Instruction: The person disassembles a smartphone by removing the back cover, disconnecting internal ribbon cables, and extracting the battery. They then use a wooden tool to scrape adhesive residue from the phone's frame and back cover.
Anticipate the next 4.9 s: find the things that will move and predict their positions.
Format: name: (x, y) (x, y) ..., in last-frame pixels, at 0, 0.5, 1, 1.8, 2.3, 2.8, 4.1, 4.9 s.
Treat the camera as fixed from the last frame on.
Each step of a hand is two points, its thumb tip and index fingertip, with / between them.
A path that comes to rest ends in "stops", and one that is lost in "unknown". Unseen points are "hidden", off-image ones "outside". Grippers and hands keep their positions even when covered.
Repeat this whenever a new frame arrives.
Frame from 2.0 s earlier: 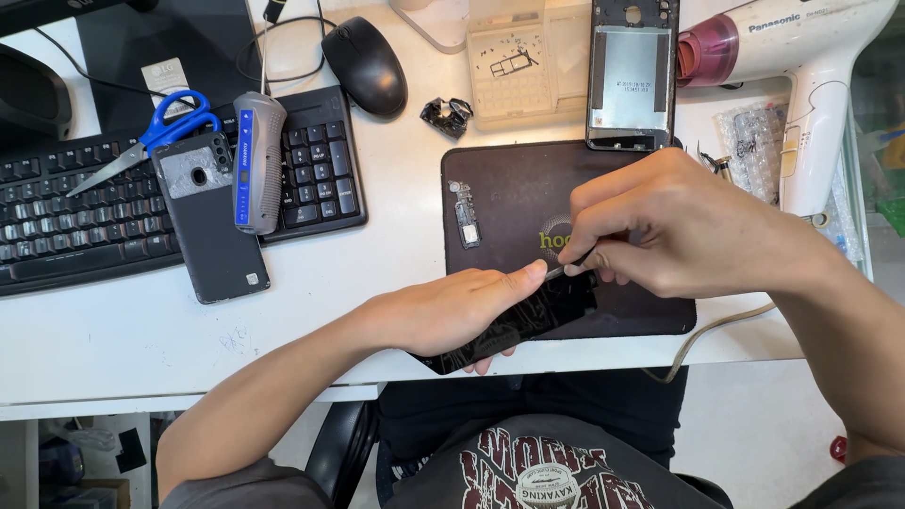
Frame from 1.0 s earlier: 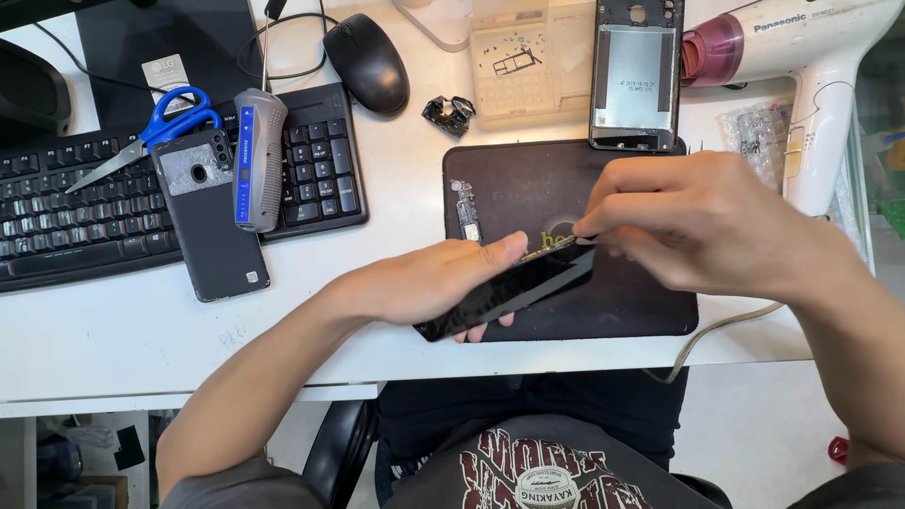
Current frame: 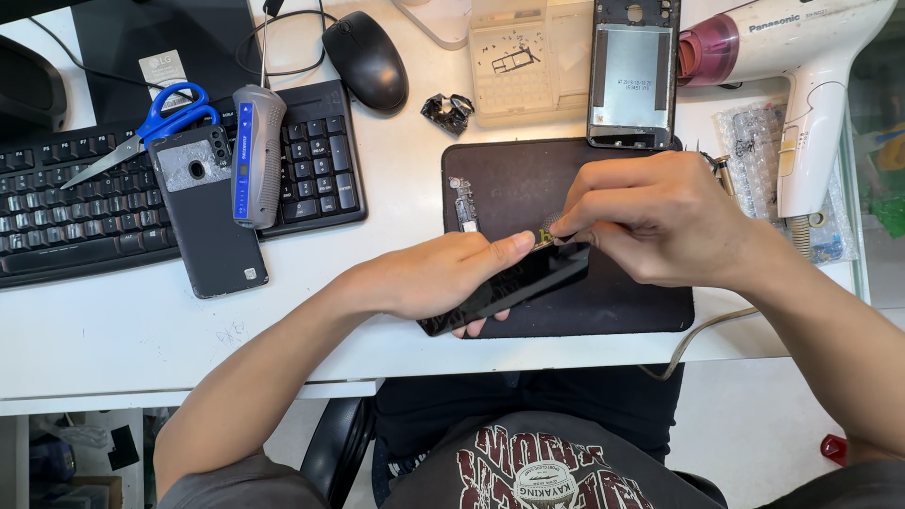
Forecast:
left hand: (526, 237)/(493, 322) (527, 247)/(489, 327) (526, 242)/(483, 324) (515, 223)/(487, 317) (518, 228)/(484, 319) (517, 255)/(495, 317) (525, 224)/(481, 308) (512, 225)/(482, 298)
right hand: (594, 220)/(569, 231) (597, 234)/(581, 233) (587, 244)/(562, 242) (562, 234)/(544, 236) (589, 215)/(571, 217) (597, 260)/(585, 238) (582, 256)/(543, 231) (569, 266)/(577, 252)

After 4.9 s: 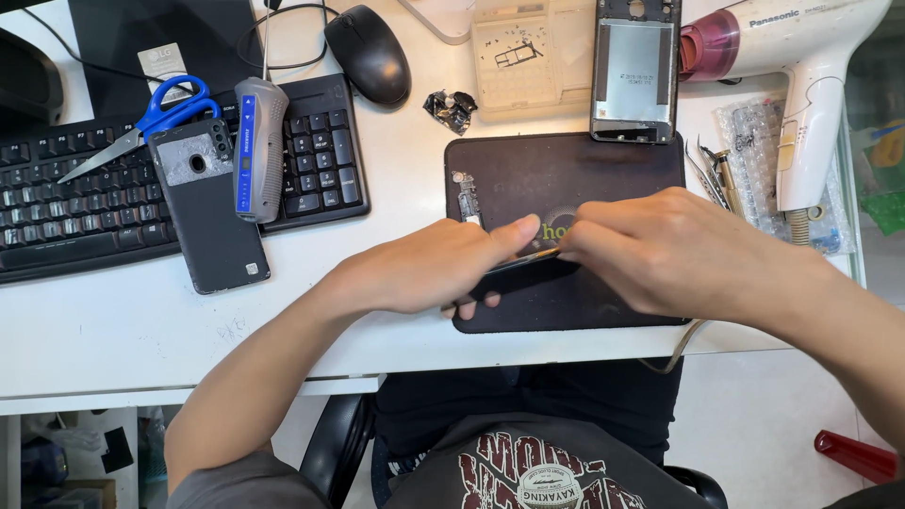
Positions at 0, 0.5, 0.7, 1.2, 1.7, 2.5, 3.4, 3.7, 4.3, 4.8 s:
phone chassis with battery and circuit board: (509, 269) (546, 214) (545, 219) (547, 227) (539, 218) (536, 232) (563, 239) (566, 261) (576, 253) (600, 211)
phone display panel: (515, 277) (546, 235) (542, 235) (544, 243) (549, 248) (535, 243) (560, 247) (568, 272) (580, 265) (584, 224)
thin black pry card with gold logo: hidden (652, 245) (637, 253) hidden hidden hidden (649, 210) (649, 213) (709, 231) (737, 257)
left hand: (524, 223)/(490, 296) (536, 207)/(503, 179) (544, 198)/(508, 172) (548, 210)/(505, 188) (565, 232)/(530, 201) (569, 257)/(538, 168) (541, 284)/(533, 188) (534, 313)/(573, 224) (586, 311)/(558, 208) (616, 269)/(560, 166)
right hand: (580, 265)/(588, 251) (616, 260)/(621, 243) (610, 263)/(612, 246) (604, 253)/(608, 245) (583, 242)/(591, 234) (544, 213)/(556, 195) (603, 230)/(604, 231) (604, 231)/(600, 232) (669, 242)/(656, 228) (675, 258)/(662, 180)

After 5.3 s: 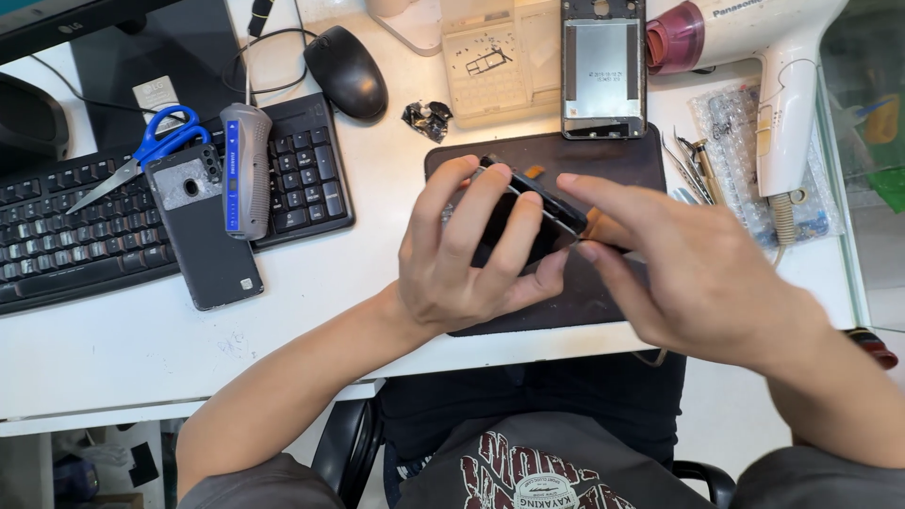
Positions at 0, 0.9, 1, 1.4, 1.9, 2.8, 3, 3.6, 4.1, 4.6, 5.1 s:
phone chassis with battery and circuit board: (534, 205) (494, 233) (493, 236) (497, 235) (506, 228) (454, 225) (432, 209) (440, 198) (451, 195) (509, 136) (601, 129)
phone display panel: (515, 226) (512, 250) (510, 251) (508, 262) (492, 263) (433, 216) (401, 210) (397, 216) (395, 244) (432, 233) (420, 228)
thin black pry card with gold logo: (608, 246) hidden hidden hidden (586, 299) (660, 221) (660, 221) (660, 221) hidden hidden hidden
left hand: (556, 238)/(532, 193) (538, 267)/(487, 232) (532, 268)/(479, 240) (526, 277)/(458, 272) (535, 293)/(443, 246) (426, 225)/(406, 140) (380, 170)/(403, 103) (370, 145)/(413, 92) (357, 126)/(452, 114) (386, 131)/(455, 96) (370, 124)/(465, 108)
right hand: (595, 254)/(579, 177) (531, 287)/(545, 288) (532, 288)/(540, 276) (523, 285)/(544, 293) (566, 284)/(575, 279) (547, 332)/(535, 192) (547, 277)/(487, 220) (466, 233)/(471, 173) (494, 199)/(477, 179) (551, 137)/(517, 107) (634, 114)/(590, 101)

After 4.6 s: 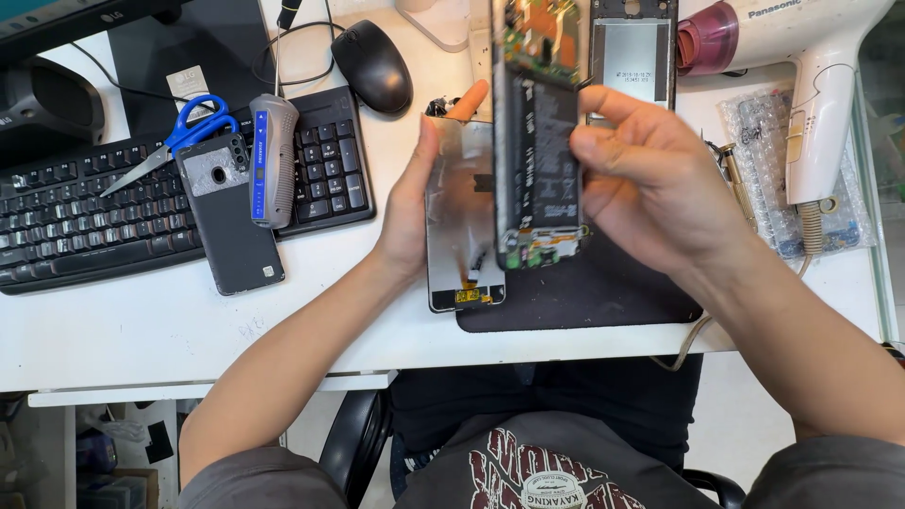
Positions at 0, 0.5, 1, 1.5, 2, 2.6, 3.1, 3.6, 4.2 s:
phone chassis with battery and circuit board: (542, 127) (632, 125) (661, 169) (648, 199) (573, 223) (636, 194) (630, 186) (636, 196) (663, 191)
phone display panel: (464, 215) (454, 208) (473, 240) (472, 273) (371, 272) (93, 244) (61, 196) (91, 188) (111, 206)
left hand: (421, 120)/(487, 91) (406, 112)/(497, 102) (420, 146)/(520, 163) (422, 175)/(518, 196) (291, 183)/(392, 191) outside/(87, 177) (13, 191)/(61, 183) (124, 198)/(88, 183) (584, 473)/(593, 380)
right hand: (584, 129)/(551, 100) (667, 110)/(623, 97) (712, 124)/(585, 170) (703, 180)/(567, 183) (554, 274)/(572, 142) (650, 185)/(572, 194) (653, 143)/(567, 183) (660, 142)/(567, 184) (709, 138)/(590, 177)

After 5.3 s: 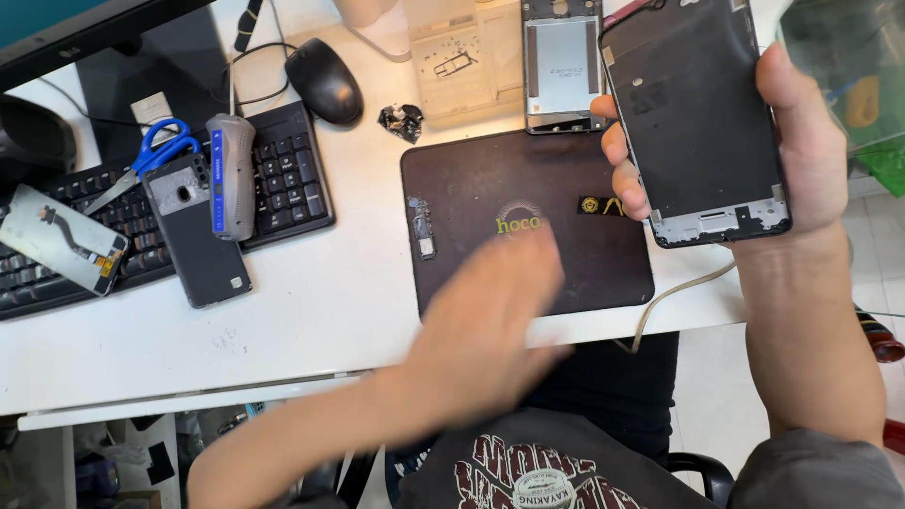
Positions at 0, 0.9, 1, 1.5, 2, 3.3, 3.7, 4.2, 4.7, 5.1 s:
phone chassis with battery and circuit board: (696, 120) (590, 283) (587, 286) (576, 302) (568, 297) (482, 252) (498, 245) stops
left hand: (559, 361)/(548, 277) (586, 337)/(578, 291) (587, 346)/(578, 295) (547, 339)/(568, 293) (531, 323)/(564, 292) (453, 283)/(471, 259) (388, 307)/(398, 285) (364, 326)/(369, 306) (389, 309)/(400, 284) (468, 291)/(490, 263)
right hand: (781, 57)/(645, 70) (572, 221)/(564, 291) (570, 226)/(567, 301) (580, 236)/(550, 288) (598, 270)/(561, 262) (788, 391)/(734, 346) (673, 191)/(671, 183) (549, 166)/(552, 161) (576, 177)/(581, 174) (718, 279)/(722, 270)

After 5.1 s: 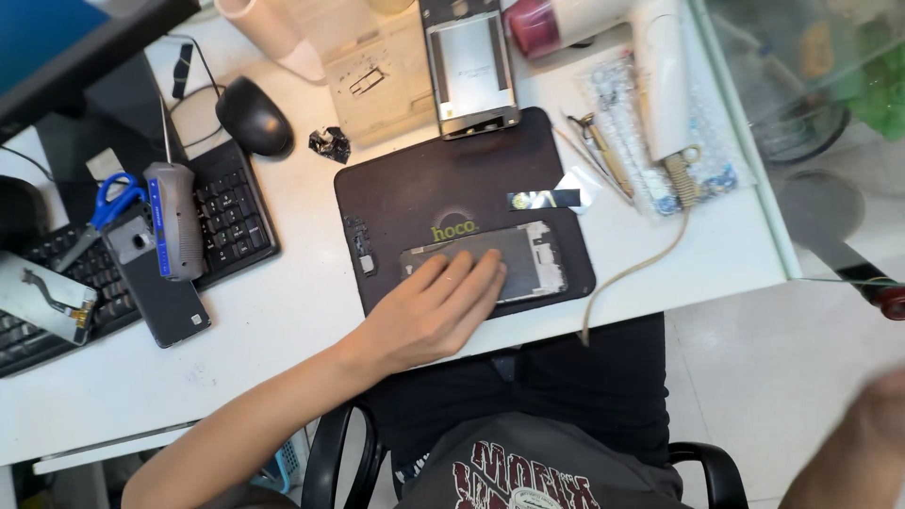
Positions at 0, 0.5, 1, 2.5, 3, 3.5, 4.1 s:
wooden-handled scraper: hidden (688, 291) (693, 312) (691, 296) (684, 338) (653, 332) (643, 328)
left hand: (465, 299)/(488, 263) (496, 320)/(522, 278) (500, 322)/(523, 285) (500, 330)/(523, 293) (502, 334)/(524, 298) (511, 339)/(527, 303) (508, 344)/(527, 306)
right hand: (772, 242)/(777, 229) (656, 280)/(666, 259) (655, 288)/(665, 267) (654, 268)/(667, 255) (634, 295)/(650, 276) (606, 300)/(637, 285) (598, 299)/(626, 281)

